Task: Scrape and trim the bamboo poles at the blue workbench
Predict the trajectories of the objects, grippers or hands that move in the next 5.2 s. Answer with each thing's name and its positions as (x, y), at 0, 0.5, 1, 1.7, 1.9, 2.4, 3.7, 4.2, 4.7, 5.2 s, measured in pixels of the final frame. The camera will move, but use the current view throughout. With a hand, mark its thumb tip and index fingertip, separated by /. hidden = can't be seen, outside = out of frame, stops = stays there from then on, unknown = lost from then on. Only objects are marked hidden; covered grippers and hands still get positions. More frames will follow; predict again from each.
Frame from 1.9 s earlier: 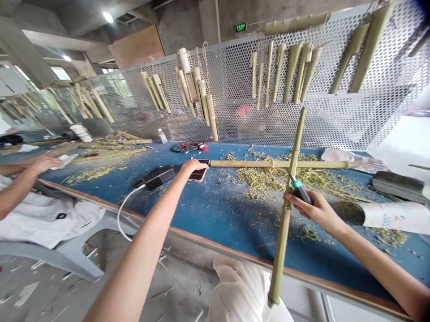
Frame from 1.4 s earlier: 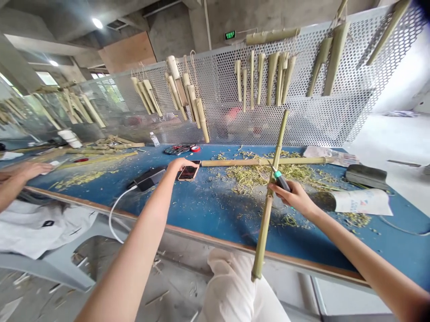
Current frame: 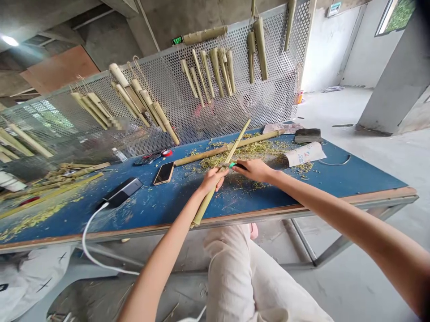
thin green bamboo pole: (222, 173) (220, 172) (219, 172) (219, 172) (219, 172) (219, 172) (220, 171) (220, 172) (219, 170) (208, 164)
knife with black and green handle: (237, 165) (238, 163) (238, 164) (241, 161) (240, 161) (242, 161) (242, 159) (245, 156) (255, 146) (258, 162)
left hand: (231, 169)/(227, 174) (231, 169)/(223, 174) (230, 169)/(223, 174) (229, 170)/(223, 174) (229, 170)/(223, 174) (229, 170)/(223, 174) (230, 171)/(224, 174) (231, 172)/(225, 174) (230, 170)/(223, 175) (213, 166)/(208, 166)
right hand: (233, 168)/(239, 169) (233, 165)/(240, 170) (234, 164)/(242, 170) (236, 164)/(243, 168) (236, 163)/(243, 167) (237, 162)/(244, 166) (238, 161)/(244, 164) (240, 159)/(247, 163) (250, 148)/(257, 149) (271, 139)/(270, 141)

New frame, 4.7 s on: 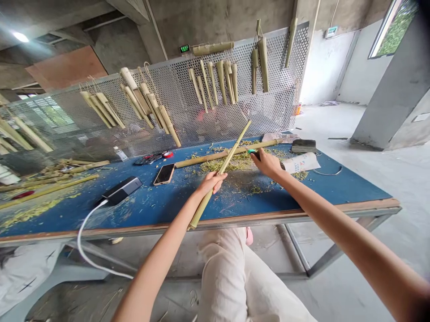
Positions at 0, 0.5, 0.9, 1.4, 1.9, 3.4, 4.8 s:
thin green bamboo pole: (220, 174) (209, 167) (217, 164) (216, 165) (213, 171) (212, 172) (234, 173)
knife with black and green handle: (255, 153) (259, 174) stops
white-backed sandpaper sheet: (299, 164) (299, 164) (292, 163) (294, 149) (281, 142) (294, 156) (281, 154)
left hand: (230, 174)/(223, 178) (214, 170)/(209, 170) (213, 169)/(206, 170) (210, 169)/(204, 171) (215, 172)/(204, 177) (196, 163)/(197, 173) (213, 168)/(212, 173)
right hand: (250, 154)/(257, 156) (270, 147)/(269, 149) (288, 164)/(281, 157) (282, 153)/(283, 145) (268, 157)/(267, 148) (268, 146)/(272, 158) (255, 146)/(255, 152)

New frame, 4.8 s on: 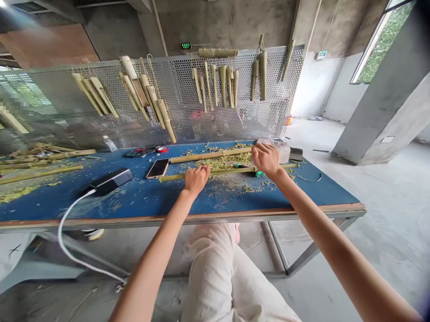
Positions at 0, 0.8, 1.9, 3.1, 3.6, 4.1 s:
thin green bamboo pole: (228, 172) (235, 164) (235, 164) (233, 164) (235, 163) (237, 165)
white-backed sandpaper sheet: (277, 154) (239, 168) (239, 168) (243, 166) (241, 167) (237, 170)
left hand: (209, 165)/(207, 171) (196, 164)/(196, 178) (193, 164)/(195, 177) (194, 162)/(197, 171) (198, 162)/(201, 172) (199, 164)/(200, 175)
right hand: (251, 148)/(250, 154) (222, 160)/(231, 169) (222, 158)/(230, 168) (225, 156)/(232, 167) (223, 157)/(231, 167) (220, 159)/(229, 170)

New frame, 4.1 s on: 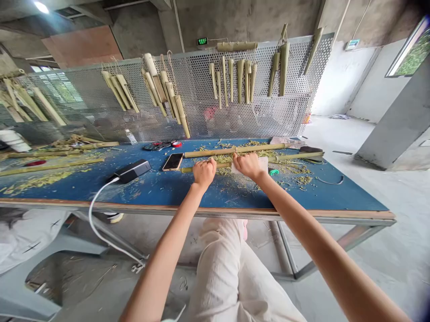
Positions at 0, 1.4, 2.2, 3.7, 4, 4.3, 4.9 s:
thin green bamboo pole: (250, 162) (243, 121) (241, 147) (230, 160) (229, 161) (229, 163) (225, 163)
white-backed sandpaper sheet: (250, 166) (253, 156) hidden (277, 158) (275, 159) (271, 160) (269, 160)
left hand: (213, 158)/(213, 169) (246, 155)/(247, 159) (245, 160)/(242, 166) (201, 158)/(199, 162) (201, 165)/(201, 163) (202, 167)/(202, 169) (201, 167)/(199, 168)
right hand: (234, 155)/(242, 166) (260, 134)/(245, 148) unknown

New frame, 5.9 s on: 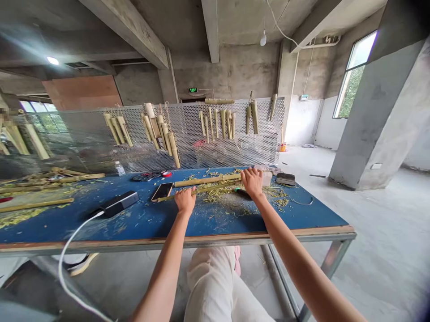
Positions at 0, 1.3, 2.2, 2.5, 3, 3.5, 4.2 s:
thin green bamboo pole: (212, 188) (216, 191) (228, 183) (234, 184) stops
white-backed sandpaper sheet: (261, 180) (263, 189) (233, 187) (238, 188) (240, 190) (239, 191) (235, 189)
left hand: (194, 187)/(192, 193) (195, 194)/(193, 194) (202, 193)/(199, 193) (198, 187)/(196, 194) (195, 188)/(195, 193) stops
right hand: (242, 171)/(242, 174) (242, 176)/(244, 181) (217, 181)/(223, 186) (225, 180)/(232, 189) (227, 180)/(234, 189) (224, 182)/(232, 191) (221, 182)/(229, 191)

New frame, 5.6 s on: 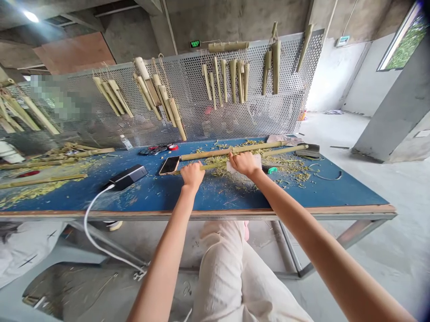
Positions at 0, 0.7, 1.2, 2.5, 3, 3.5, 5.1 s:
thin green bamboo pole: (240, 160) (239, 160) (242, 162) (232, 153) (229, 153) (231, 154) (228, 152)
white-backed sandpaper sheet: (245, 164) (243, 164) (244, 166) hidden (246, 142) (253, 142) (242, 143)

